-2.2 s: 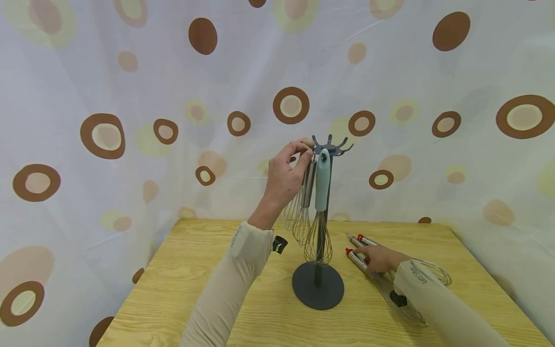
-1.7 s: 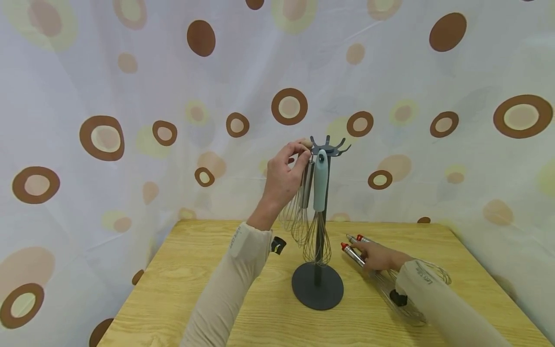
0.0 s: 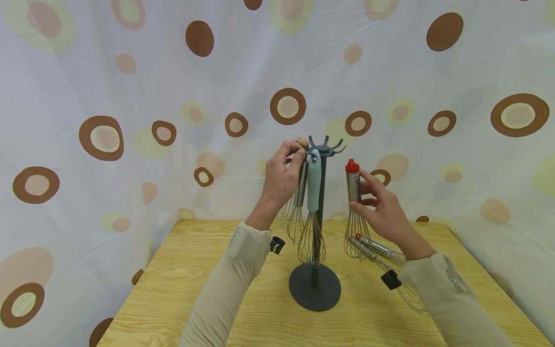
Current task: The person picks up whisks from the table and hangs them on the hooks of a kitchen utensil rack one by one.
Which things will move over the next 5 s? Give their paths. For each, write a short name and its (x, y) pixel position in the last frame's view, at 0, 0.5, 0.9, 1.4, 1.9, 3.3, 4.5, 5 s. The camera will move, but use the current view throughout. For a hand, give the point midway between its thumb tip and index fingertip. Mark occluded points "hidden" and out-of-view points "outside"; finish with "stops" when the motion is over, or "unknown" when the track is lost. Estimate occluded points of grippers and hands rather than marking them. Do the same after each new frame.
large steel whisk with red cap: (356, 207) (356, 191) (363, 189) (374, 188) (354, 197) (321, 207) stops
right hand: (357, 185) (356, 170) (360, 166) (363, 165) (352, 171) (358, 196) (368, 242) (366, 246)

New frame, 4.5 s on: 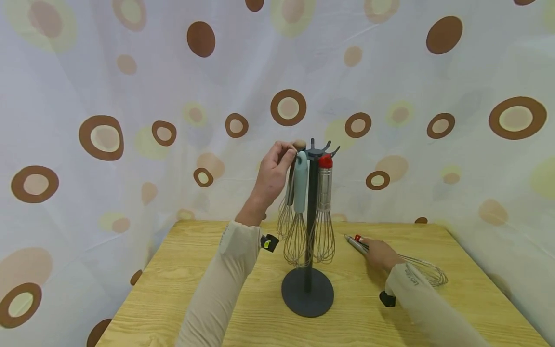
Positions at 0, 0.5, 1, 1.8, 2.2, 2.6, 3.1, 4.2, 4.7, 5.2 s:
all-steel whisk with hanging loop: (376, 261) (375, 261) (372, 261) (369, 256) (367, 246) (364, 234) (359, 220) (355, 200) (357, 201) (346, 206)
left hand: (301, 153) (300, 151) (295, 148) (307, 154) (306, 157) (307, 156) (299, 155) (291, 155) stops
right hand: (368, 243) (365, 247) (365, 247) (357, 239) (354, 225) (354, 214) (354, 199) (350, 185) (347, 186) (341, 191)

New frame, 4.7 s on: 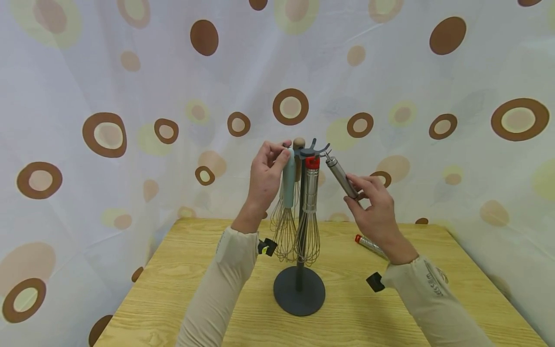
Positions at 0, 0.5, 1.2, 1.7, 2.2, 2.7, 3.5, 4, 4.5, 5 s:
all-steel whisk with hanging loop: (359, 200) (348, 205) (326, 210) (310, 212) stops
right hand: (349, 186) (342, 191) (331, 197) (336, 202) (355, 206) (367, 218) (381, 240) (383, 244) stops

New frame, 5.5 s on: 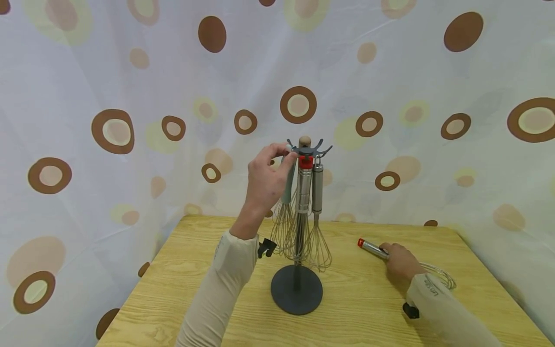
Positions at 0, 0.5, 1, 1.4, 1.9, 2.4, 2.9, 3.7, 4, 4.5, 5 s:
smaller steel whisk with red cap: (398, 260) (397, 262) (394, 264) (387, 260) (375, 242) (358, 223) (342, 204) (340, 197) (341, 196) (341, 196) (329, 200)
dark rotating utensil rack: (300, 233) (296, 234) (293, 233) stops
left hand: (301, 155) (295, 155) (290, 154) (289, 154) stops
right hand: (387, 251) (382, 253) (377, 254) (373, 244) (364, 227) (353, 207) (343, 187) (340, 175) (339, 174) (338, 174) (331, 178)

